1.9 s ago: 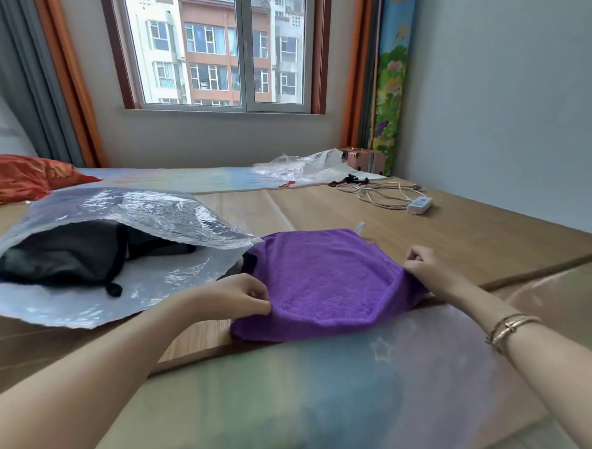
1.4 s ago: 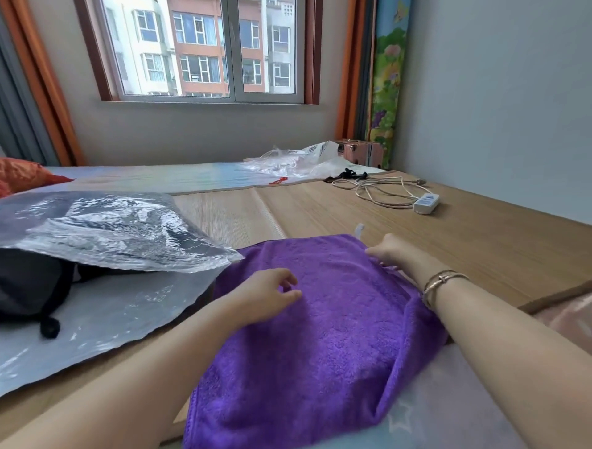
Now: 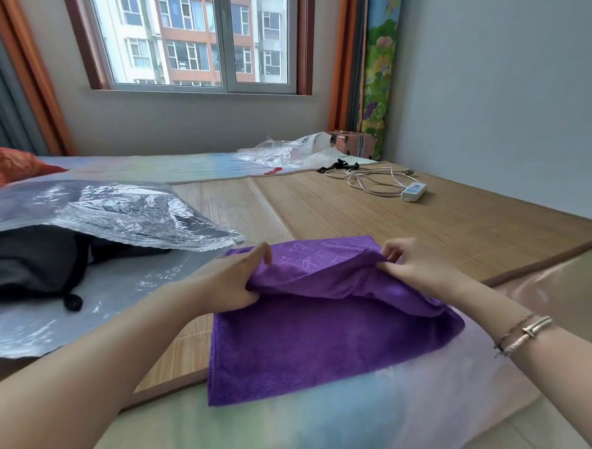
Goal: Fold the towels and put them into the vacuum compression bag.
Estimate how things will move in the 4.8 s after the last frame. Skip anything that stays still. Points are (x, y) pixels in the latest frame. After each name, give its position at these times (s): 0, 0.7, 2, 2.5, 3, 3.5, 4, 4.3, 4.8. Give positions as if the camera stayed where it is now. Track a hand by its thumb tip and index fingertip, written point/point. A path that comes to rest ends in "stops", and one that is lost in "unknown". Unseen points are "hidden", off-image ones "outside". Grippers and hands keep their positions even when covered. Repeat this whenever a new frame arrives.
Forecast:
large purple towel: (324, 319) (326, 317) (324, 293) (318, 239) (317, 153) (346, 231) (341, 129) (346, 257) (350, 294)
left hand: (255, 292)/(266, 265) (249, 245)/(256, 242) (258, 211)/(260, 203) (223, 142)/(233, 140) (229, 101)/(239, 99) (240, 112)/(248, 109) (245, 118)/(253, 112) (255, 262)/(265, 256) (266, 272)/(273, 272)
right hand: (373, 263)/(381, 264) (380, 232)/(368, 241) (416, 202)/(403, 192) (416, 139)/(413, 140) (433, 105)/(425, 97) (433, 117)/(430, 106) (454, 109)/(448, 97) (456, 247)/(447, 235) (453, 268)/(442, 254)

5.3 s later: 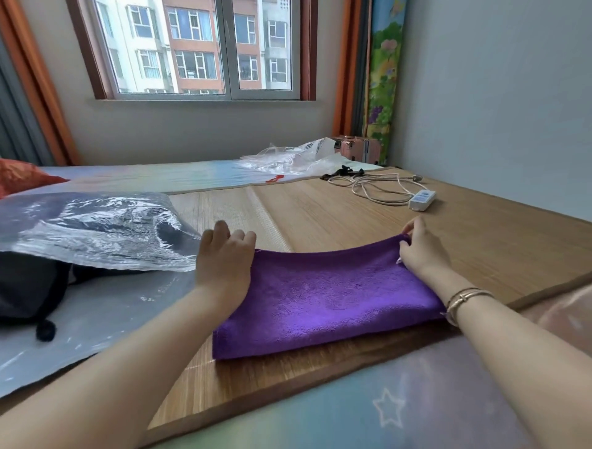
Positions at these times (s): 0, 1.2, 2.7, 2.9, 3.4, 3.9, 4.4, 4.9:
large purple towel: (328, 298) (273, 319) outside outside (11, 282) (18, 284) (20, 265) outside
clear vacuum compression bag: (92, 264) (92, 264) (92, 264) (92, 264) (112, 256) (128, 256) (134, 260) (133, 251)
left hand: (232, 257)/(243, 251) (211, 294)/(214, 319) outside outside outside outside outside outside
right hand: (403, 242)/(404, 234) (239, 279)/(238, 284) (3, 397)/(1, 377) outside/(6, 330) (7, 247)/(32, 229) (38, 297)/(69, 261) outside outside

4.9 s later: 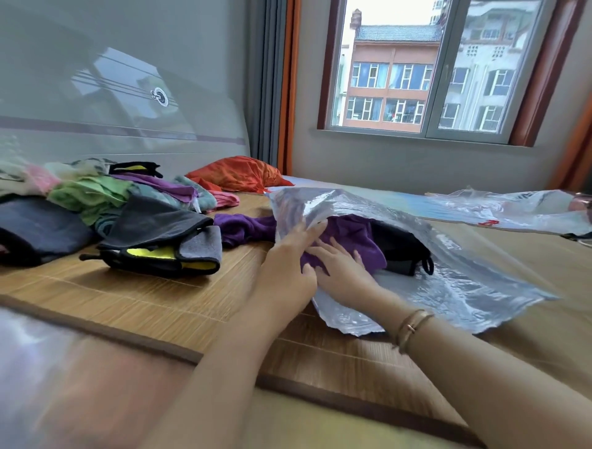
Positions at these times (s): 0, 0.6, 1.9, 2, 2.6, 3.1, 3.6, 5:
large purple towel: (350, 239) (349, 251) stops
gray and yellow towel: (159, 227) (159, 227) (269, 328) (263, 328) (215, 348) (228, 369) (318, 346) (186, 315)
clear vacuum compression bag: (402, 255) (392, 250) stops
left hand: (301, 266)/(331, 218) (101, 310)/(138, 290) (215, 380)/(188, 346) (211, 376)/(183, 333) (171, 395)/(194, 335) (186, 353)/(179, 297) (181, 218)/(181, 189) (103, 299)/(113, 298)
right hand: (317, 265)/(305, 246) (186, 303)/(181, 291) (332, 360)/(307, 336) (321, 354)/(298, 323) (172, 399)/(198, 295) (248, 326)/(254, 352) (394, 158)/(380, 205) (245, 293)/(232, 281)

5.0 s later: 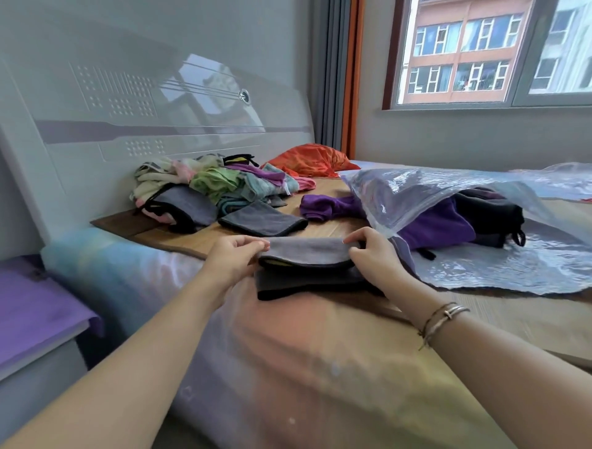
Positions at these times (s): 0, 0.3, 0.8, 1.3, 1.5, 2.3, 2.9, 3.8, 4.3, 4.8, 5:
gray and yellow towel: (310, 265) (305, 268) (350, 265) (525, 231) (498, 261) (476, 224) (493, 223) (483, 222) stops
clear vacuum compression bag: (472, 227) (472, 227) (472, 227) (472, 227) (472, 227) (477, 231) (449, 230) (420, 227) (455, 218) stops
left hand: (264, 247)/(272, 247) (275, 273)/(253, 271) (334, 242)/(333, 217) (481, 205)/(456, 185) (466, 220)/(483, 211) (447, 194)/(488, 158) (472, 272)/(470, 256) (425, 252)/(400, 228) (371, 268)/(383, 258) (240, 262)/(249, 255) (229, 261)/(244, 253)
right hand: (355, 249)/(344, 240) (358, 269)/(345, 264) (371, 248)/(360, 217) (564, 226)/(567, 219) (542, 236)/(535, 231) (494, 217)/(511, 196) (469, 242)/(466, 221) (468, 266)/(463, 241) (401, 267)/(392, 258) (270, 247)/(276, 229) (271, 236)/(274, 217)

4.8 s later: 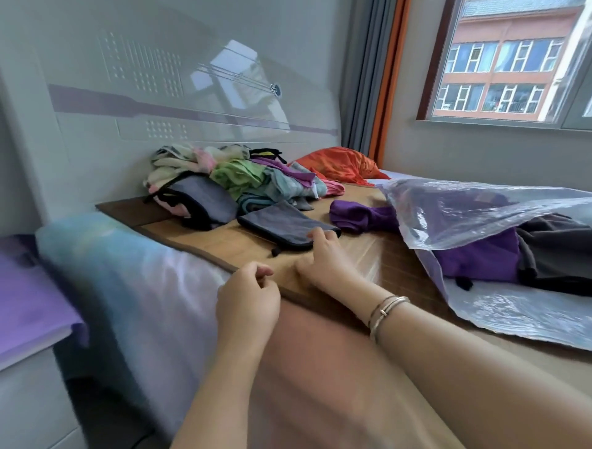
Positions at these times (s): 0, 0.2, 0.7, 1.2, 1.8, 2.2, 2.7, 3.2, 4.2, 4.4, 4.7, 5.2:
gray and yellow towel: (285, 225) (278, 225) (286, 247) (380, 314) (371, 304) (369, 310) (417, 316) (524, 332) (538, 263) (560, 264) (563, 260) (568, 258)
clear vacuum compression bag: (504, 245) (504, 245) (504, 245) (504, 245) (504, 245) (504, 245) (504, 245) (504, 245) (481, 249) (479, 250) (478, 250) (486, 252)
left hand: (262, 276)/(274, 267) (248, 271)/(268, 264) (263, 272)/(269, 256) (333, 280)/(311, 303) (347, 245)/(346, 240) (331, 282)/(304, 282) (428, 322)/(412, 288) (541, 306)/(512, 274) (499, 306)/(491, 297) (538, 313)/(528, 308) (534, 323)/(525, 314) (541, 323)/(536, 320)
right hand: (298, 259)/(306, 237) (298, 245)/(303, 222) (331, 267)/(322, 260) (467, 361)/(473, 357) (453, 343)/(438, 333) (441, 374)/(427, 363) (501, 355)/(491, 329) outside (548, 276)/(572, 232) (499, 288)/(501, 255) (502, 277)/(506, 249) (514, 281)/(517, 253)

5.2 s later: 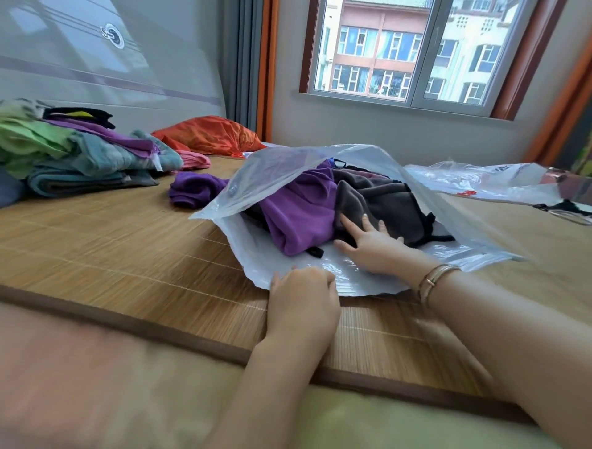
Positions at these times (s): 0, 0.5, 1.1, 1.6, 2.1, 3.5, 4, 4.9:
small purple towel: (195, 189) (195, 189) (195, 189) (169, 193) (132, 312) (292, 374) (337, 378) (325, 308)
clear vacuum compression bag: (338, 215) (353, 201) stops
left hand: (332, 277)/(335, 274) (165, 268)/(188, 258) (23, 249)/(55, 247) (48, 246)/(73, 243) (96, 272)/(92, 255) (207, 251)/(241, 234) (310, 365)/(328, 256) (299, 244)/(271, 219)
right hand: (333, 239)/(340, 212) (217, 270)/(221, 260) (157, 209)/(171, 205) (161, 214)/(167, 231) (213, 305)/(183, 360) (394, 260)/(426, 288) (419, 350)/(397, 253) (369, 297)/(362, 255)

